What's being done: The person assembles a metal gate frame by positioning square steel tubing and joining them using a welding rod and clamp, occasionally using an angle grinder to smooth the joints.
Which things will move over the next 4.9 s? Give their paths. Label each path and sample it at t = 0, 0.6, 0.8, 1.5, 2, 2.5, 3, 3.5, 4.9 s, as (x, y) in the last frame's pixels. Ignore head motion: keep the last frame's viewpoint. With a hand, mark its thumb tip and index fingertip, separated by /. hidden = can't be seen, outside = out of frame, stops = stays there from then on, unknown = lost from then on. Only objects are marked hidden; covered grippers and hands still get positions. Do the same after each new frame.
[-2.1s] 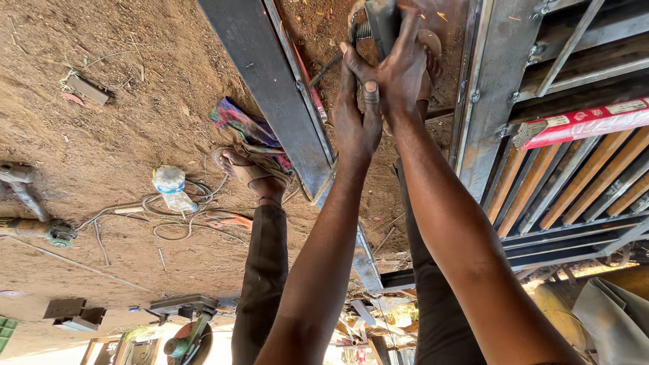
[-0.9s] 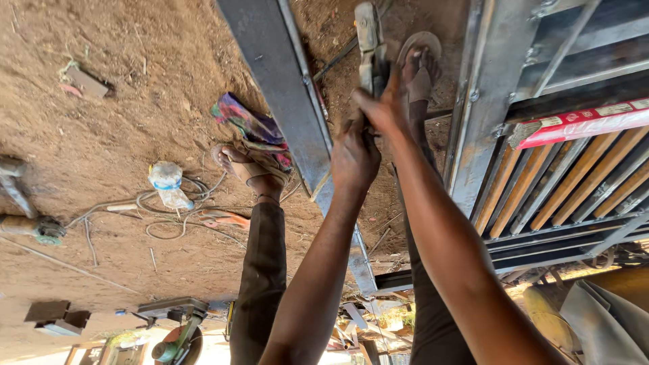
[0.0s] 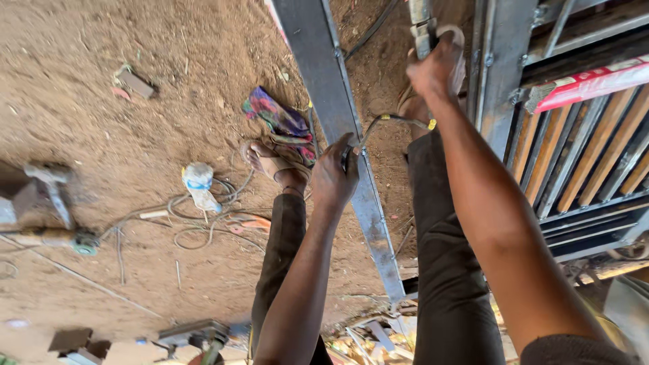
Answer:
welding electrode holder: (423, 30) (394, 74) (425, 98) (424, 61) (433, 54) (463, 65) (562, 172) (572, 168) (529, 153)
left hand: (353, 149)/(350, 130) (364, 151)/(360, 139) (381, 144)/(369, 127) (391, 95)/(411, 91) (426, 57)/(443, 62) (450, 73)/(451, 82) (515, 101)/(513, 95) (523, 80)/(518, 81) (464, 106)/(457, 96)
right hand: (414, 56)/(440, 39) (388, 88)/(405, 77) (406, 117)/(412, 108) (422, 85)/(437, 88) (439, 57)/(449, 60) (465, 75)/(459, 76) (558, 162)/(543, 164) (576, 160)/(555, 161) (531, 150)/(507, 156)

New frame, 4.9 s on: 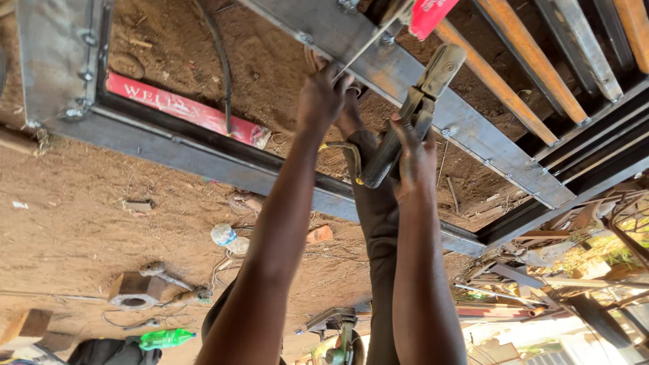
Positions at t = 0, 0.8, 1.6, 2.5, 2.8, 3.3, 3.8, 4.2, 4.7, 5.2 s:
welding electrode holder: (416, 112) (288, 113) (284, 141) (237, 159) (227, 162) (236, 131) (247, 158) (231, 175) (265, 151) (240, 171)
welding rod: (372, 41) (248, 143) (188, 148) (138, 170) (124, 179) (130, 105) (162, 77) (129, 94) (154, 52) (138, 90)
left hand: (346, 80)/(337, 72) (201, 188)/(206, 185) (113, 204)/(117, 207) (93, 220)/(93, 216) (97, 222)/(97, 219) (144, 185)/(100, 173) (237, 206)/(232, 178) (237, 213)/(231, 194) (256, 208)/(248, 186) (249, 212)/(246, 193)
right hand: (394, 122)/(408, 119) (286, 167)/(289, 128) (285, 172)/(297, 158) (251, 197)/(256, 168) (243, 202)/(250, 171) (228, 173)/(245, 131) (218, 199)/(239, 147) (207, 210)/(219, 155) (237, 192)/(259, 142) (214, 207)/(222, 165)

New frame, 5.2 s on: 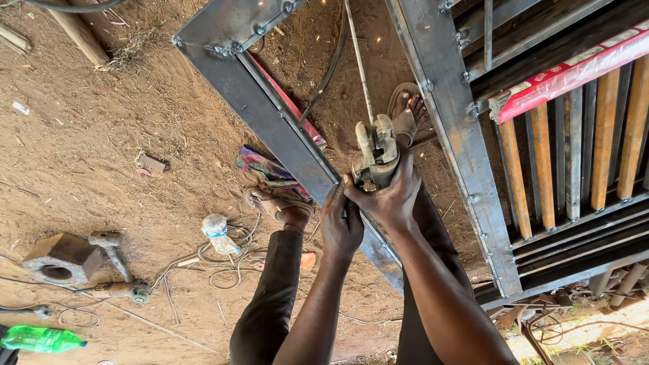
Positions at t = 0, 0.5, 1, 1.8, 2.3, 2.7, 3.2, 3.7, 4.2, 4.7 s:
welding electrode holder: (376, 155) (369, 154) (390, 149) (357, 165) (356, 164) (405, 151) (365, 160) (396, 152) (363, 160) (421, 143)
welding rod: (359, 61) (351, 57) (367, 49) (333, 71) (331, 70) (384, 54) (339, 66) (366, 55) (339, 65) (382, 45)
left hand: (351, 195)/(351, 179) (349, 195)/(347, 178) (355, 195)/(349, 176) (342, 205)/(343, 191) (341, 205)/(338, 188) (358, 203)/(351, 184) (349, 204)/(345, 187) (355, 200)/(347, 182) (347, 201)/(341, 184) (373, 198)/(365, 178)
right hand: (348, 175)/(387, 142) (341, 176)/(379, 143) (352, 172)/(392, 141) (330, 190)/(365, 158) (330, 187)/(367, 157) (363, 172)/(411, 150) (336, 185)/(372, 149) (354, 177)/(401, 144) (339, 181)/(372, 150) (382, 169)/(413, 144)

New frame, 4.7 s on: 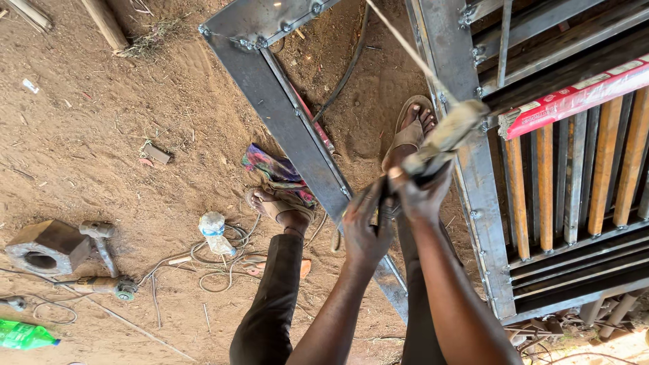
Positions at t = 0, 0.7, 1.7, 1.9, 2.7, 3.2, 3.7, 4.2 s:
welding electrode holder: (438, 147) (394, 155) (392, 157) (394, 152) (427, 150) (434, 152) (402, 153) (400, 152)
welding rod: (408, 49) (374, 60) (376, 63) (381, 59) (404, 50) (414, 51) (386, 65) (387, 71)
left hand: (386, 198)/(379, 178) (365, 206)/(357, 186) (374, 213)/(359, 181) (378, 207)/(360, 177) (393, 218)/(371, 175) (414, 224)/(379, 176) (399, 223)/(364, 184) (397, 221)/(364, 179)
right hand: (397, 170)/(429, 148) (361, 183)/(401, 146) (363, 174)/(400, 146) (363, 171)/(400, 143) (383, 172)/(429, 139) (395, 171)/(441, 148) (368, 176)/(405, 147) (365, 175)/(403, 148)

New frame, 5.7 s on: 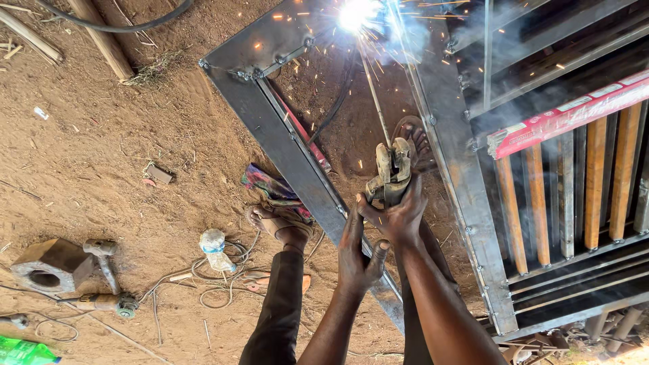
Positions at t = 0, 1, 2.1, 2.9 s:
welding electrode holder: (391, 172) (448, 206) (622, 257) outside
welding rod: (375, 96) (490, 112) outside hidden
thin gray metal bar: (488, 53) (488, 53) (440, 49) (559, 73)
left hand: (387, 242)/(359, 199) (371, 228)/(377, 198) (430, 67)/(406, 55) (523, 80)/(520, 77)
right hand: (360, 195)/(393, 169) (412, 217)/(465, 205) (595, 239)/(619, 253) (622, 359)/outside

